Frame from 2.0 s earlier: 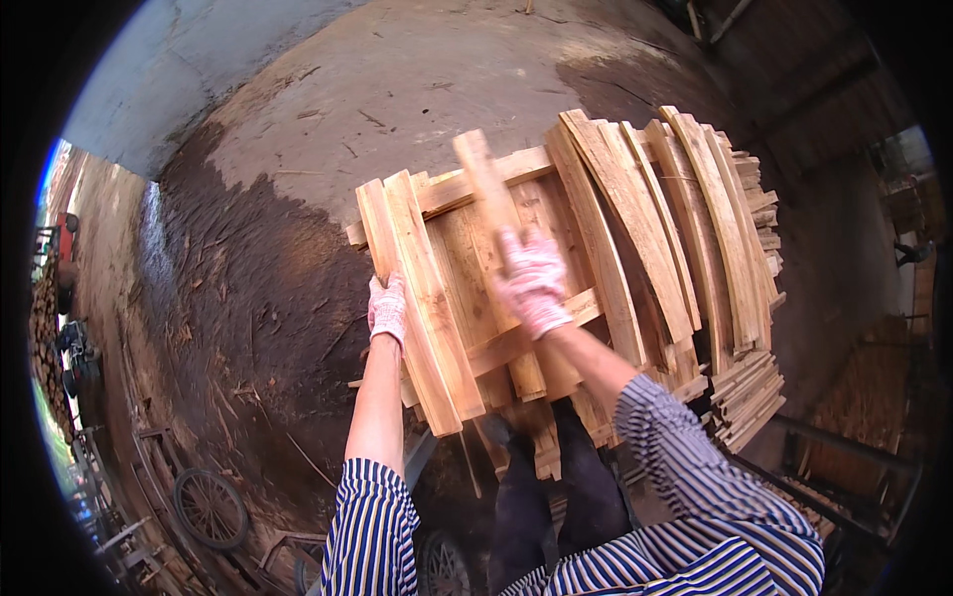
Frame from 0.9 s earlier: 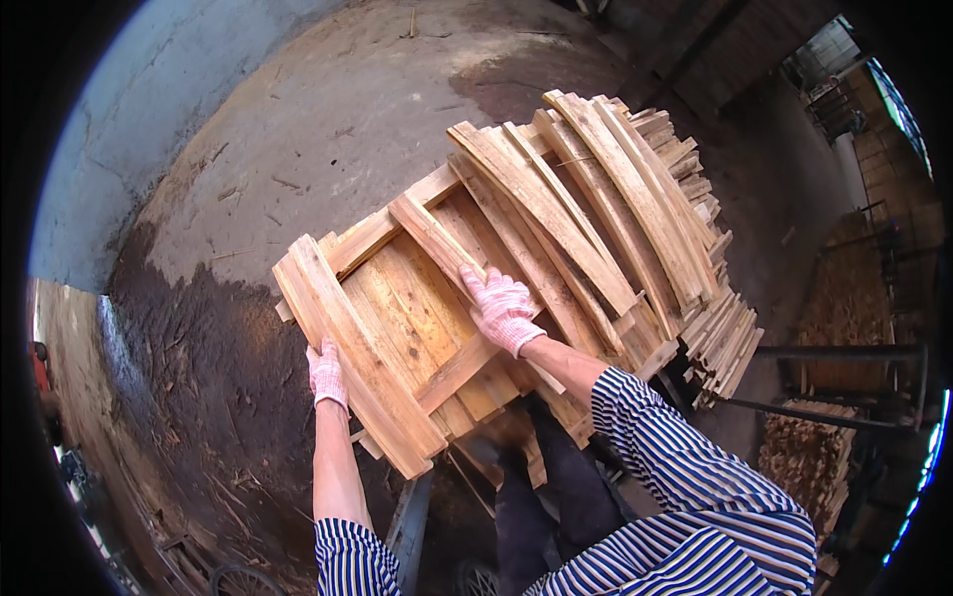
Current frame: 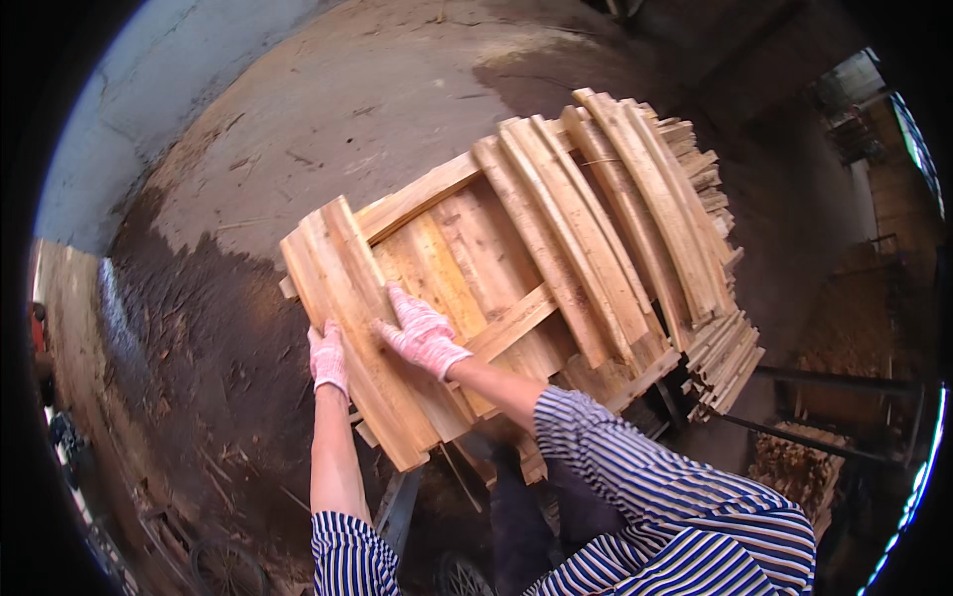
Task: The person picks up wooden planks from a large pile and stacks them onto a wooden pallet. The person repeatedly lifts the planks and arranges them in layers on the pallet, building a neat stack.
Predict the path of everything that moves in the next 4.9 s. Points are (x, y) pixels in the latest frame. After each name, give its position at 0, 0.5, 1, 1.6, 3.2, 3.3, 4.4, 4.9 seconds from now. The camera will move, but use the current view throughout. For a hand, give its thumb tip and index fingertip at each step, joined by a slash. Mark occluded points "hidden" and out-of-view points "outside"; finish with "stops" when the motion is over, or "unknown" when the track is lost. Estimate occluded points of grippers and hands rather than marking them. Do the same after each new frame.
wooden plank: hidden (591, 216) (571, 214) (419, 312) stops
greenish wooden plank: hidden (570, 216) (570, 216) (549, 226) (460, 288) (460, 288) hidden hidden
narrow wooden plank: hidden hidden hidden hidden (627, 207) (627, 207) (632, 205) (572, 204)
right hand: (382, 326)/(397, 282) (580, 210)/(590, 191) (563, 237)/(573, 192) (523, 254)/(544, 218) (532, 235)/(554, 196) (566, 219)/(590, 177) (644, 221)/(643, 195) (564, 207)/(563, 169)

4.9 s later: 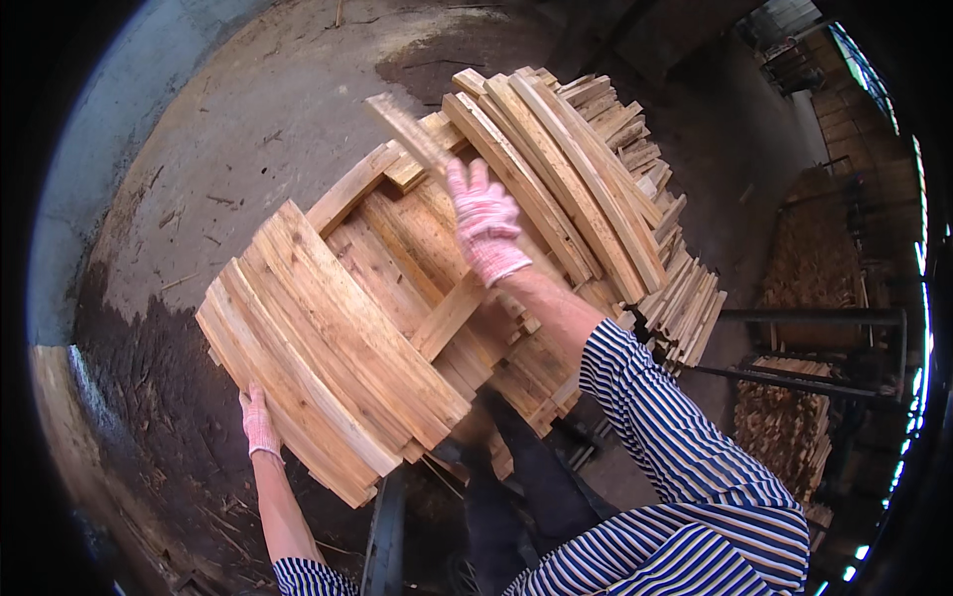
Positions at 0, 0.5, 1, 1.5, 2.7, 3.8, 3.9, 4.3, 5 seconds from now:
narrow wooden plank: (469, 201) (475, 207) (385, 271) (379, 273) (380, 286) stops
wooden plank: hidden hidden hidden hidden (533, 178) (410, 256) (393, 272) stops
wooden plank: hidden hidden hidden hidden (637, 131) (637, 131) (637, 131) (572, 154) (417, 265)
pale wooden plank: hidden hidden hidden hidden hidden hidden hidden (514, 178) (544, 177)
left hand: (252, 383)/(243, 387) (257, 382)/(254, 382) (260, 373)/(252, 370) (254, 374)/(265, 357) (396, 340)/(325, 284) (420, 327)/(345, 273) (396, 339)/(317, 290) (403, 335)/(325, 284) (397, 345)/(320, 293)
right hand: (469, 201)/(461, 159) (469, 223)/(464, 171) (399, 272)/(394, 245) (383, 273)/(407, 239) (535, 196)/(533, 173) (414, 265)/(429, 227) (442, 229)/(462, 183) (536, 214)/(552, 174) (515, 208)/(523, 168)

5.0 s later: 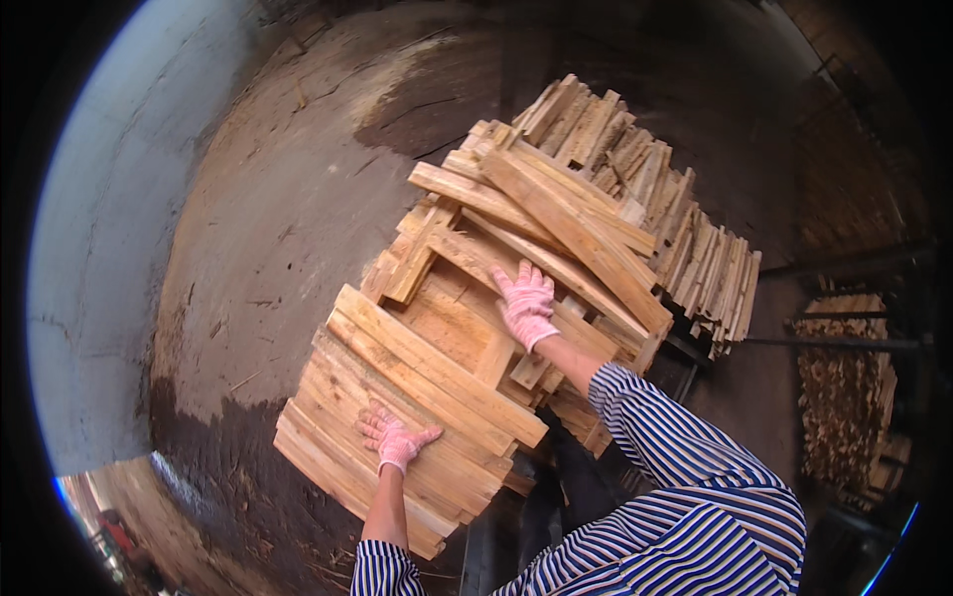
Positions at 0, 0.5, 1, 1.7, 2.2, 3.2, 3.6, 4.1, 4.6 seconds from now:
wooden plank: (578, 238) (561, 226) (445, 348) (448, 347) (448, 347) (448, 347) (448, 347) (448, 347) hidden
pale wooden plank: (509, 283) (547, 266) (547, 266) (512, 253) (493, 246) (464, 327) stops
wooden plank: hidden hidden (551, 216) (544, 233) (453, 335) (453, 335) hidden hidden hidden
wooden plank: (514, 212) (514, 212) (514, 212) (514, 212) (514, 212) (517, 224) (481, 304) stops
wooden plank: hidden hidden hidden (561, 201) (561, 201) (561, 201) (561, 201) (506, 283) (525, 287)
right hand: (504, 295)/(498, 259) (541, 246)/(535, 205) (437, 318)/(447, 295) (527, 250)/(521, 220) (480, 265)/(472, 239) (524, 255)/(511, 222) (501, 239)/(502, 214) (457, 287)/(460, 263) (564, 391)/(580, 355)

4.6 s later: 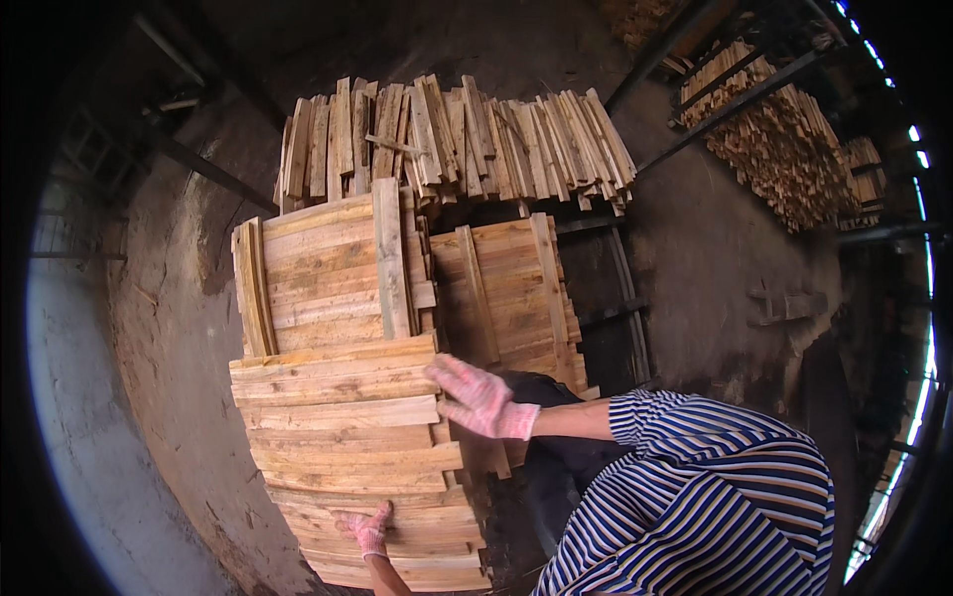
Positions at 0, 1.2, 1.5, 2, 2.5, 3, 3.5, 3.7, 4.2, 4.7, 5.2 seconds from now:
bundle of wooden planks: (436, 134) (449, 105) (443, 104) (484, 97) (485, 82) (362, 78) (187, 188) (240, 244) (291, 238) (306, 348) (337, 403)
left hand: (388, 505)/(331, 511) (469, 160)/(438, 186) (449, 159)/(437, 174) (462, 179)/(472, 193) (510, 170)/(507, 193) (406, 106)/(360, 143) (282, 273)/(270, 253) (325, 285)/(306, 274) (289, 261)/(305, 263) (325, 391)/(333, 361) (346, 428)/(349, 418)
right hand: (442, 410)/(430, 370) (459, 148)/(480, 158) (449, 153)/(466, 162) (484, 144)/(481, 157) (503, 160)/(496, 176) (458, 160)/(439, 155) (284, 232)/(251, 229) (322, 265)/(288, 256) (307, 235)/(316, 240) (317, 237)/(293, 203) (340, 343)/(310, 329)

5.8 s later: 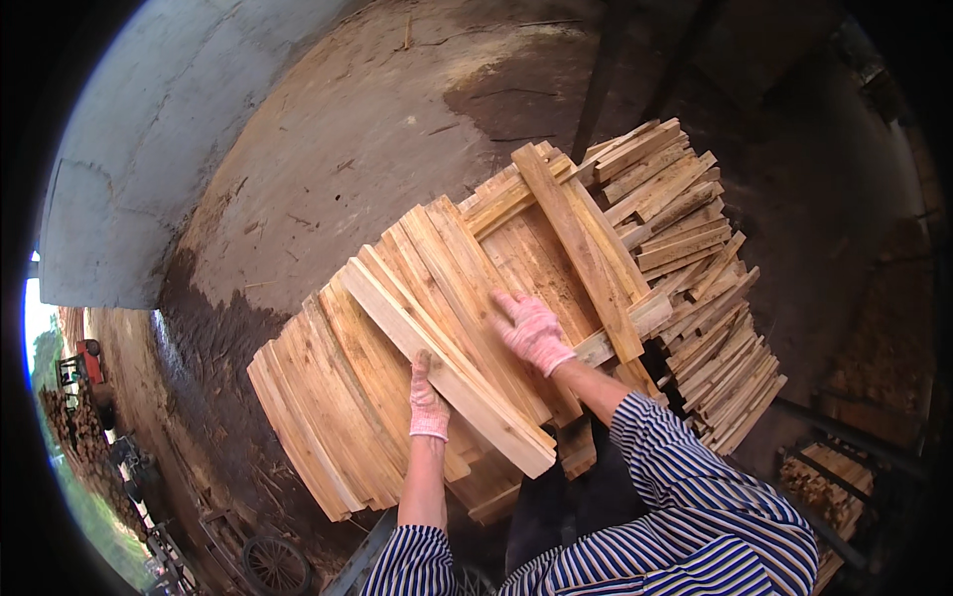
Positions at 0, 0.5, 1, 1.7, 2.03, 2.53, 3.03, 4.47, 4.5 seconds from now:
bundle of wooden planks: (447, 365) (447, 369) (444, 375) (498, 329) (477, 342) (518, 249) (545, 288) hidden hidden
wooden plank: (581, 250) (522, 297) (506, 296) hidden hidden hidden hidden hidden hidden
wooden plank: hidden hidden hidden hidden (545, 275) (507, 249) (563, 273) hidden hidden
left hand: (417, 358)/(419, 347) (426, 353)/(430, 342) (403, 367)/(430, 341) (481, 307)/(499, 309) (446, 307)/(484, 307) (509, 303)/(471, 273) (520, 286)/(482, 259) (679, 280)/(662, 280) (683, 280)/(667, 283)
right hand: (499, 322)/(497, 285) (496, 317)/(511, 281) (460, 412)/(456, 345) (499, 358)/(513, 300) (537, 294)/(546, 249) (512, 299)/(517, 255) (531, 270)/(542, 244) (683, 285)/(673, 294) (686, 288)/(679, 294)

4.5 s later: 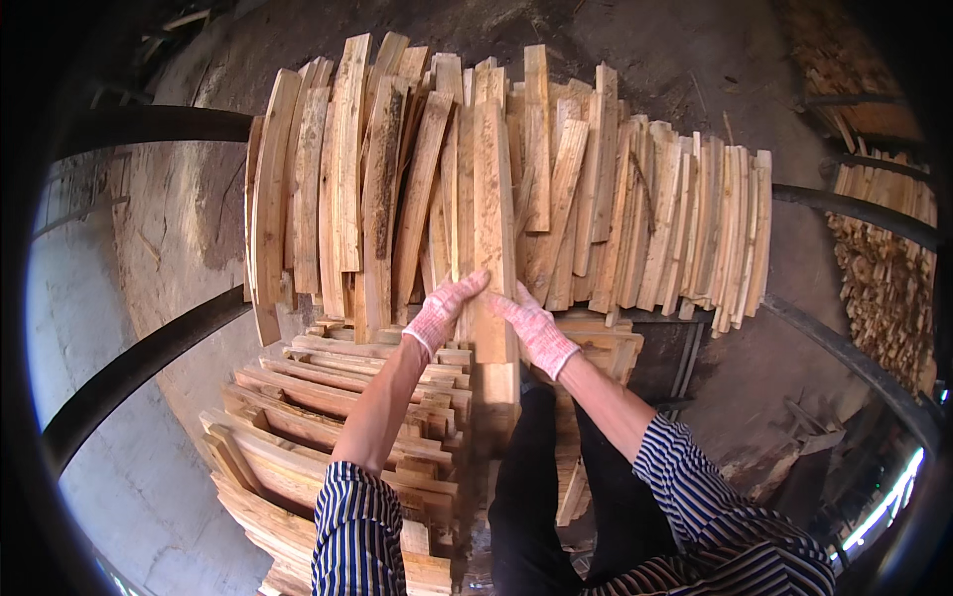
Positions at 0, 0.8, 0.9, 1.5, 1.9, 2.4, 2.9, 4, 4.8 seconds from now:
bundle of wooden planks: (494, 246) (496, 267) (531, 262) (438, 431) hidden outside (351, 580) (303, 485) hidden
bark-edged wooden plank: (381, 191) (364, 199) (403, 203) hidden hidden hidden hidden hidden hidden
wooden plank: (348, 152) (348, 152) (348, 152) (348, 152) (348, 152) (348, 152) (348, 152) (348, 152) (377, 143)
left hand: (484, 272)/(481, 270) (392, 302)/(367, 288) (431, 307)/(402, 292) (496, 578)/(421, 453) unknown
right hand: (490, 297)/(508, 273) (501, 299)/(518, 279) (534, 301)/(545, 278) outside/(580, 491) outside outside (344, 576)/(315, 539) (302, 481)/(287, 460) (489, 409)/(494, 366)

